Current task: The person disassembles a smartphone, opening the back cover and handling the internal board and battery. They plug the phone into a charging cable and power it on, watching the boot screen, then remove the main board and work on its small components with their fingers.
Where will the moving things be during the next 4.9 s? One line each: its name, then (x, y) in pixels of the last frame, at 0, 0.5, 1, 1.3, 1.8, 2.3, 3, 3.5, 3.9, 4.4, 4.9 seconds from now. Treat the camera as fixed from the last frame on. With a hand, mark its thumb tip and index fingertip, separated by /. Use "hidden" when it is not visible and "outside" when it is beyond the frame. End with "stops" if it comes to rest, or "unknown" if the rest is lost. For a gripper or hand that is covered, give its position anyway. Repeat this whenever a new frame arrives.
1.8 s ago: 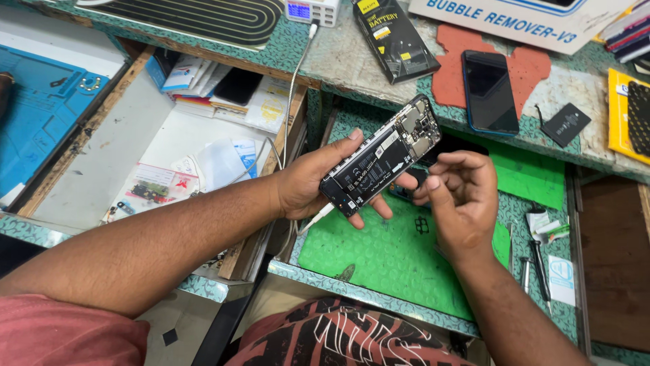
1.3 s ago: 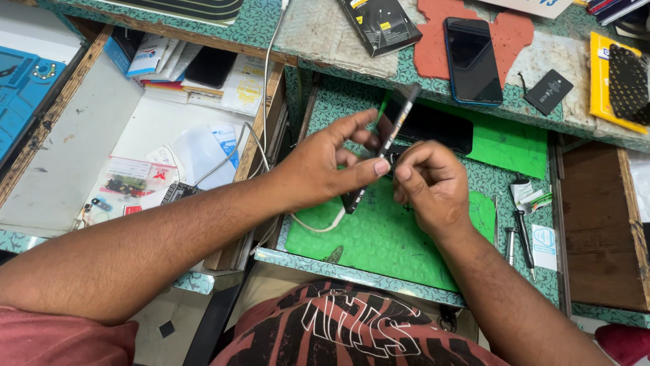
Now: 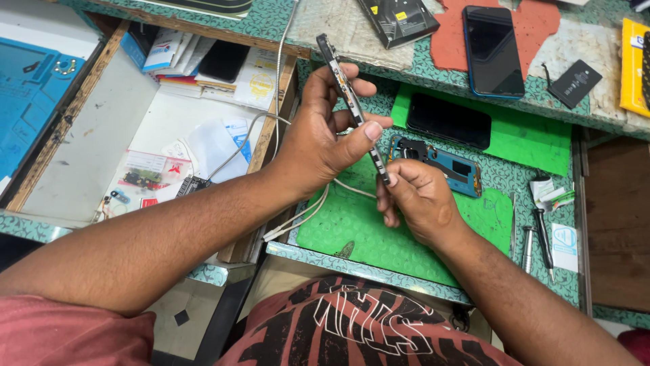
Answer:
opened smartphone body with battery: (353, 108) (352, 111) (373, 179) (374, 181) (372, 180) (371, 182) (370, 184) (369, 182) (368, 169) (368, 173) (365, 164)
phone main circuit board: (335, 67) (365, 66) (398, 140) (400, 143) (398, 143) (397, 148) (397, 148) (395, 149) (392, 131) (396, 135) (392, 130)
left hand: (372, 129)/(352, 71) (352, 104)/(377, 101) (386, 184)/(404, 154) (386, 188)/(401, 140) (383, 195)/(395, 135) (381, 197)/(393, 137) (381, 196)/(393, 134) (382, 192)/(396, 137) (365, 171)/(399, 143) (367, 168)/(396, 158) (355, 115)/(405, 148)
right hand: (388, 176)/(381, 192) (447, 151)/(425, 156) (397, 170)/(407, 163) (394, 175)/(399, 164) (392, 174)/(398, 165) (389, 178)/(398, 172) (389, 177)/(396, 168) (397, 175)/(405, 169) (421, 154)/(419, 139) (401, 165)/(400, 139) (433, 147)/(442, 139)

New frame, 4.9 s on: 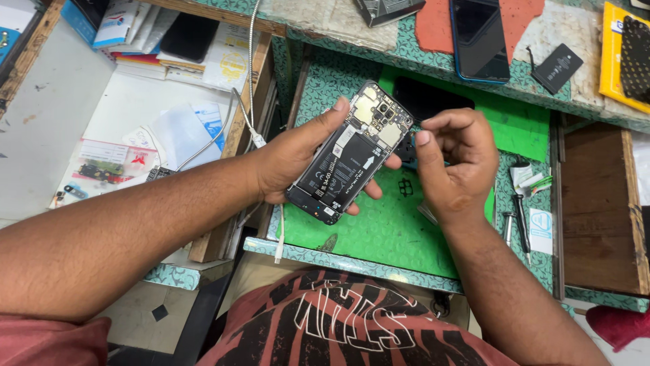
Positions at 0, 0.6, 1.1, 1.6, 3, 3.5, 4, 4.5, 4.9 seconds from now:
opened smartphone body with battery: (350, 153) (350, 154) (349, 159) (343, 155) (340, 157) (337, 158) (335, 161) (333, 164) (329, 157)
phone main circuit board: (380, 114) (382, 122) (380, 127) (375, 122) (370, 124) (369, 126) (370, 129) (370, 136) (372, 135)
left hand: (340, 97)/(394, 135) (346, 112)/(391, 142) (352, 125)/(382, 143) (345, 118)/(378, 130) (342, 121)/(370, 144) (339, 113)/(372, 159) (336, 112)/(373, 157) (334, 114)/(374, 148) (334, 109)/(371, 142)
right hand: (423, 133)/(433, 125) (411, 138)/(414, 135) (406, 141)/(407, 139) (393, 143)/(402, 135) (374, 153)/(394, 132) (377, 151)/(400, 139) (393, 141)/(392, 134) (396, 146)/(397, 139) (400, 145)/(401, 138)

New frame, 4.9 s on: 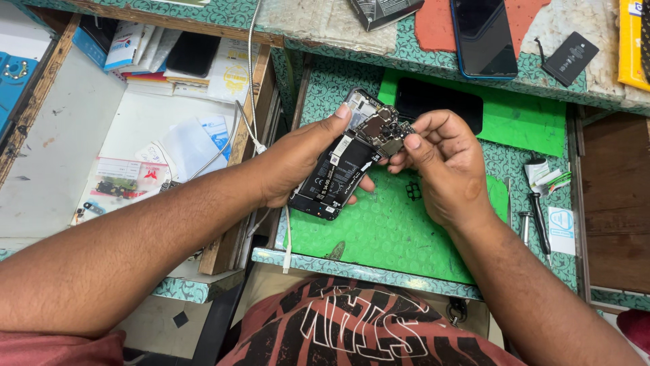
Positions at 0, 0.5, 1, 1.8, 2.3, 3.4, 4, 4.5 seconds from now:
left hand: (343, 106)/(383, 138) (343, 110)/(380, 148) (347, 115)/(377, 154) (347, 112)/(372, 142) (344, 113)/(369, 142) (344, 117)/(372, 144) (341, 118)/(368, 140) (339, 108)/(375, 134)
right hand: (413, 139)/(414, 132) (406, 139)/(407, 127) (405, 144)/(419, 124) (383, 159)/(389, 153) (382, 159)/(390, 149) (378, 161)/(388, 155) (380, 161)/(397, 150) (400, 144)/(403, 120)

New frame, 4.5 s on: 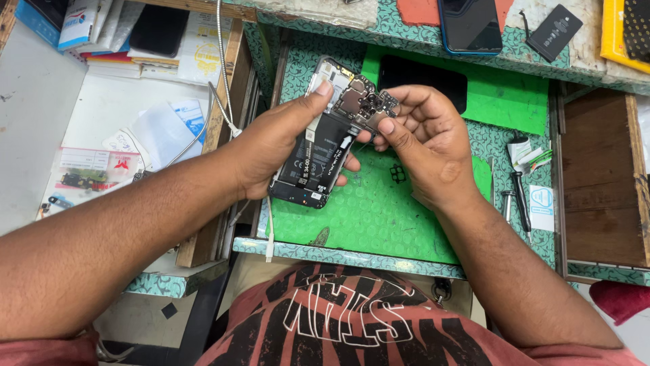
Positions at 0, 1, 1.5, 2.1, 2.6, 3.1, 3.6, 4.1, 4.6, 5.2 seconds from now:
opened smartphone body with battery: (320, 133) (313, 145) (305, 149) (301, 161) (301, 191) stops
phone main circuit board: (367, 104) (385, 117) (366, 135) (345, 175) (348, 171) (354, 164) (361, 149) (367, 148) stops
left hand: (321, 84)/(361, 113) (329, 127)/(343, 103) (324, 141)/(335, 103) (314, 154)/(315, 91) (317, 140)/(318, 96) (328, 187)/(348, 157) (341, 168)/(366, 135) (350, 167)/(365, 145) (348, 158)/(359, 145) (342, 162)/(359, 146)
right hand: (387, 123)/(390, 97) (386, 132)/(404, 120) (375, 150)/(390, 136) (368, 170)/(375, 163) (368, 165)/(377, 158) (375, 158)/(377, 143) (370, 144)/(366, 121) (370, 155)/(356, 128) (373, 155)/(355, 135) (367, 154)/(354, 136)

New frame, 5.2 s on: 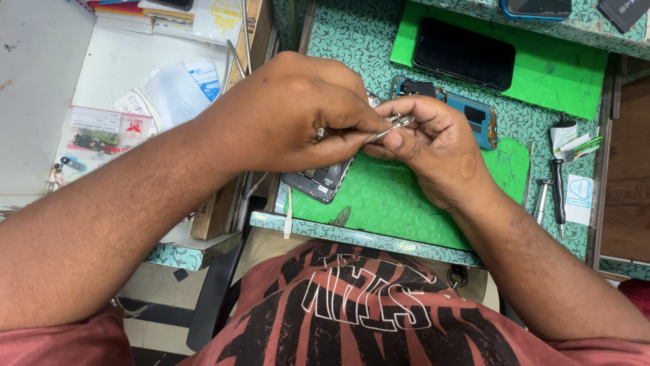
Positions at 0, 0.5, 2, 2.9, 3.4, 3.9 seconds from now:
left hand: (362, 142)/(383, 126) (372, 133)/(363, 127) (363, 144)/(368, 135) (369, 138)/(362, 128) (362, 146)/(366, 136) (366, 159)/(368, 136)
right hand: (390, 135)/(376, 113) (392, 129)/(376, 109) (388, 142)/(374, 116) (392, 136)/(382, 103) (375, 151)/(378, 109) (372, 156)/(383, 110)

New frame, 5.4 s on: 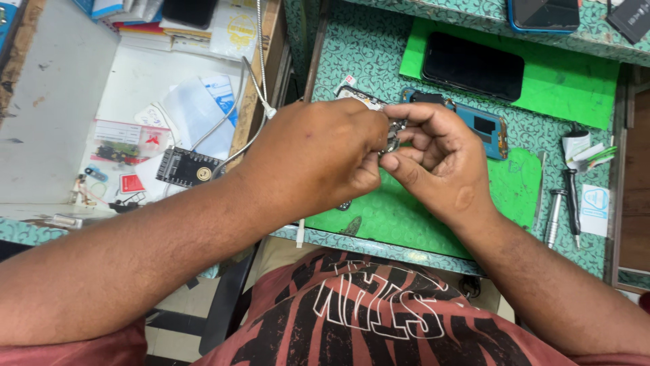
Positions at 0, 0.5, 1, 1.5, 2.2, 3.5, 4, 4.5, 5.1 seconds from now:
phone main circuit board: (393, 135) (394, 139) (394, 140) (381, 140) (378, 143) (369, 153) (370, 153) (369, 156) (374, 174)
left hand: (374, 165)/(369, 146) (372, 175)/(369, 145) (374, 175)/(366, 143) (351, 168)/(357, 147) (357, 183)/(362, 144) (351, 189)/(351, 149) (349, 187)/(353, 147) (351, 191)/(365, 146) (350, 209)/(372, 159)
right hand: (390, 160)/(395, 114) (383, 162)/(389, 124) (384, 163)/(391, 124) (382, 165)/(386, 116) (383, 172)/(387, 109) (375, 184)/(375, 122) (377, 182)/(376, 121) (378, 180)/(380, 123) (386, 186)/(385, 128)

